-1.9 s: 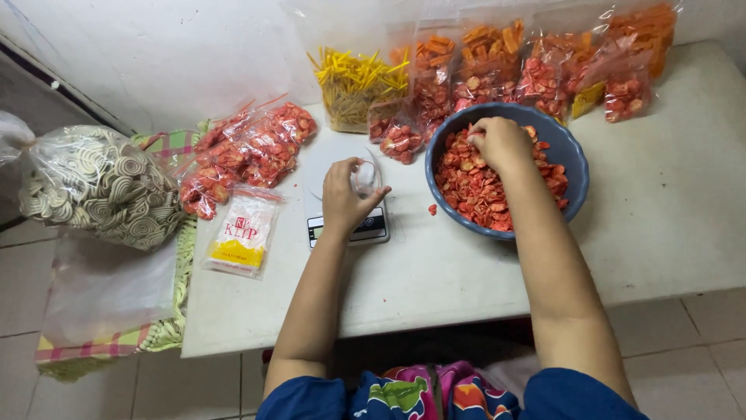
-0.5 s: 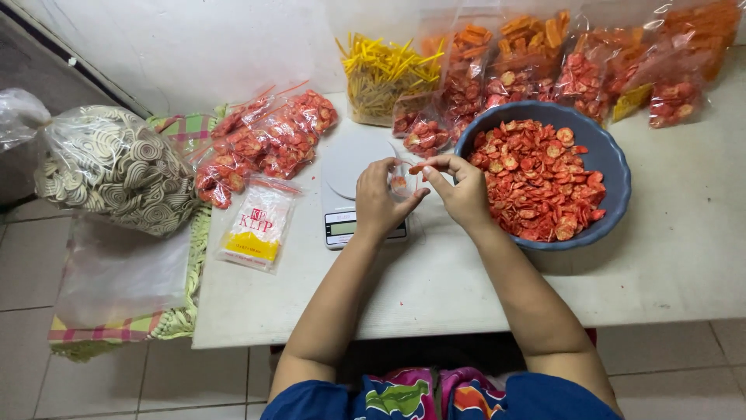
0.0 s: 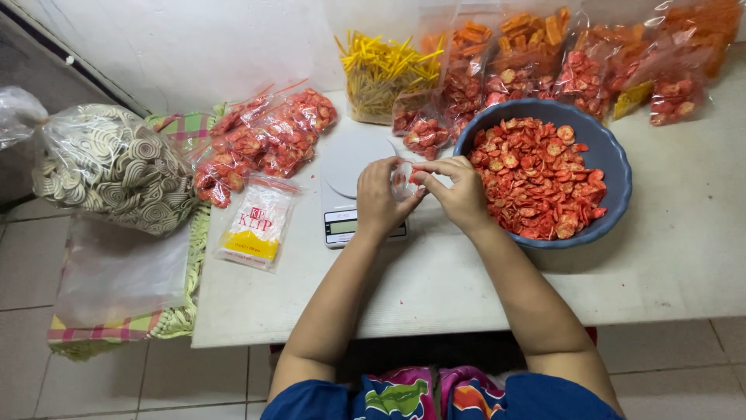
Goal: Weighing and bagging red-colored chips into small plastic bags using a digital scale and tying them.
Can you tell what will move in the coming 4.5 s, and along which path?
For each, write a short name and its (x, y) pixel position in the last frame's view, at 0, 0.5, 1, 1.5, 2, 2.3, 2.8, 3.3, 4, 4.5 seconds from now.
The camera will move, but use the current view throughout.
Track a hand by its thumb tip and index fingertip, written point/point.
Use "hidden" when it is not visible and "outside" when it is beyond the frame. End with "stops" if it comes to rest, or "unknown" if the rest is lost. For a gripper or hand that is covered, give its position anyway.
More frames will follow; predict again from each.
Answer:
small clear zip bag: (401, 181) (404, 177) (419, 164) (419, 174) (419, 181) (425, 177) (424, 184) (414, 188) (393, 172) (400, 181)
pinch of red chips: (415, 177) (409, 182) (430, 154) (425, 170) (421, 181) (428, 176) (429, 186) (417, 186) (400, 186) (406, 195)
left hand: (422, 191)/(399, 162) (413, 192)/(397, 161) (423, 194)/(394, 149) (414, 190)/(411, 165) (408, 188)/(411, 165) (411, 194)/(414, 167) (410, 197)/(413, 171) (426, 211)/(418, 161) (385, 171)/(404, 145) (374, 157)/(413, 149)
right hand: (417, 174)/(416, 165) (403, 193)/(404, 182) (444, 159)/(445, 152) (436, 178)/(443, 173) (427, 195)/(437, 191) (423, 178)/(429, 175) (433, 169)/(430, 170) (421, 190)/(423, 188) (487, 183)/(488, 154) (481, 184)/(484, 163)

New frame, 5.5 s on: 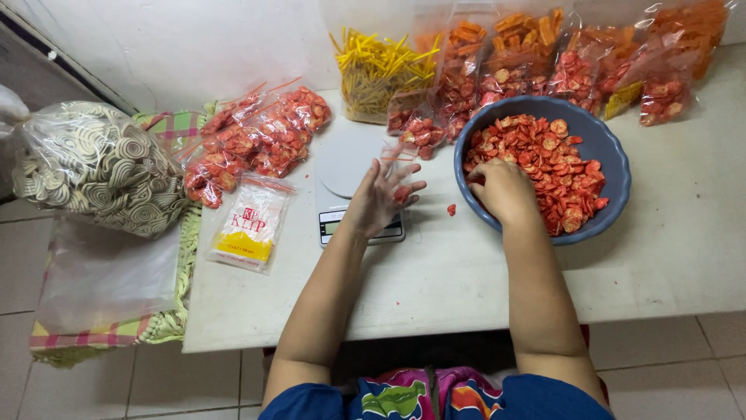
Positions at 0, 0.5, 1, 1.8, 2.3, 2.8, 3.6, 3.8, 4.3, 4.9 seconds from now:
small clear zip bag: (397, 178) (400, 197) (404, 216) (411, 204) (405, 179) (399, 174) (414, 186) (420, 198) (422, 201) (429, 201)
pinch of red chips: hidden (471, 165) (450, 185) hidden hidden hidden hidden hidden hidden hidden
pinch of red chips: hidden hidden hidden hidden hidden hidden (487, 170) (469, 162) (437, 181) hidden
left hand: (375, 159)/(402, 148) (386, 171)/(416, 154) (405, 190)/(447, 183) (409, 187)/(439, 185) (419, 186)/(417, 174) (406, 172)/(411, 169) (426, 200)/(423, 181) (433, 213)/(430, 197) (437, 217)/(438, 200) (442, 225)/(438, 209)
right hand: (474, 185)/(471, 177) (478, 175)/(478, 170) (460, 197)/(455, 186) (427, 200)/(428, 190) (482, 153)/(472, 141) (488, 198)/(495, 186) (492, 176)/(491, 168) (474, 166)/(475, 156) (445, 181)/(444, 176) (429, 191)/(429, 189)

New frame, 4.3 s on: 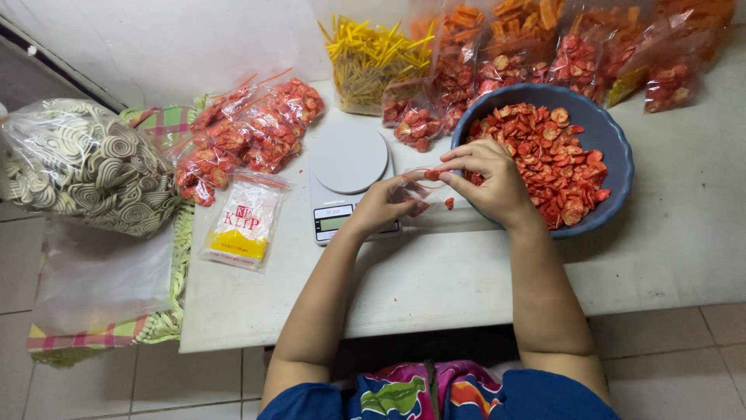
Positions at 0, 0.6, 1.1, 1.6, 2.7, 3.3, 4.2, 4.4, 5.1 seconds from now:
small clear zip bag: (417, 195) (425, 195) (394, 169) (393, 162) (397, 163) (420, 186) (421, 186) (421, 187) (423, 175)
pinch of red chips: hidden hidden hidden hidden hidden (488, 153) (454, 176) (458, 178) hidden
left hand: (433, 211)/(434, 194) (438, 219)/(435, 202) (415, 176)/(416, 163) (413, 179)/(404, 153) (415, 180)/(413, 154) (429, 200)/(433, 182) (434, 198)/(434, 188) (439, 199)/(439, 188) (432, 191)/(434, 173)
right hand: (441, 174)/(440, 169) (424, 185)/(424, 182) (480, 142)/(462, 129) (497, 187)/(501, 152) (502, 167)/(500, 164) (491, 158)/(484, 147) (465, 178)/(460, 169) (463, 179)/(459, 172) (473, 157)/(465, 152)

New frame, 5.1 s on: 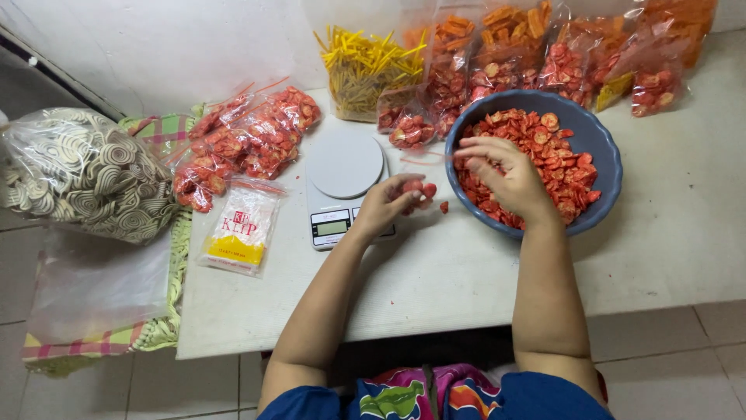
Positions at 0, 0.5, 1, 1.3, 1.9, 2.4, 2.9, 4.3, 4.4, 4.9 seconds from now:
small clear zip bag: (418, 180) (398, 164) (404, 171) (403, 170) (407, 172) (411, 176) (416, 188) (393, 162) stops
pinch of red chips: hidden hidden hidden hidden hidden (478, 161) (457, 167) hidden hidden hidden
left hand: (427, 195)/(429, 177) (408, 184)/(401, 157) (416, 191)/(412, 174) (416, 191)/(410, 173) (417, 193)/(412, 177) (421, 194)/(424, 178) (422, 201)/(427, 185) (410, 181)/(404, 161) stops
right hand: (467, 161)/(459, 156) (484, 187)/(486, 156) (482, 179)/(482, 175) (492, 170)/(487, 157) (481, 186)/(481, 177) (481, 163)/(479, 157) (457, 164)/(459, 155) (481, 188)/(472, 155) (480, 191)/(467, 159) (464, 185)/(461, 163)

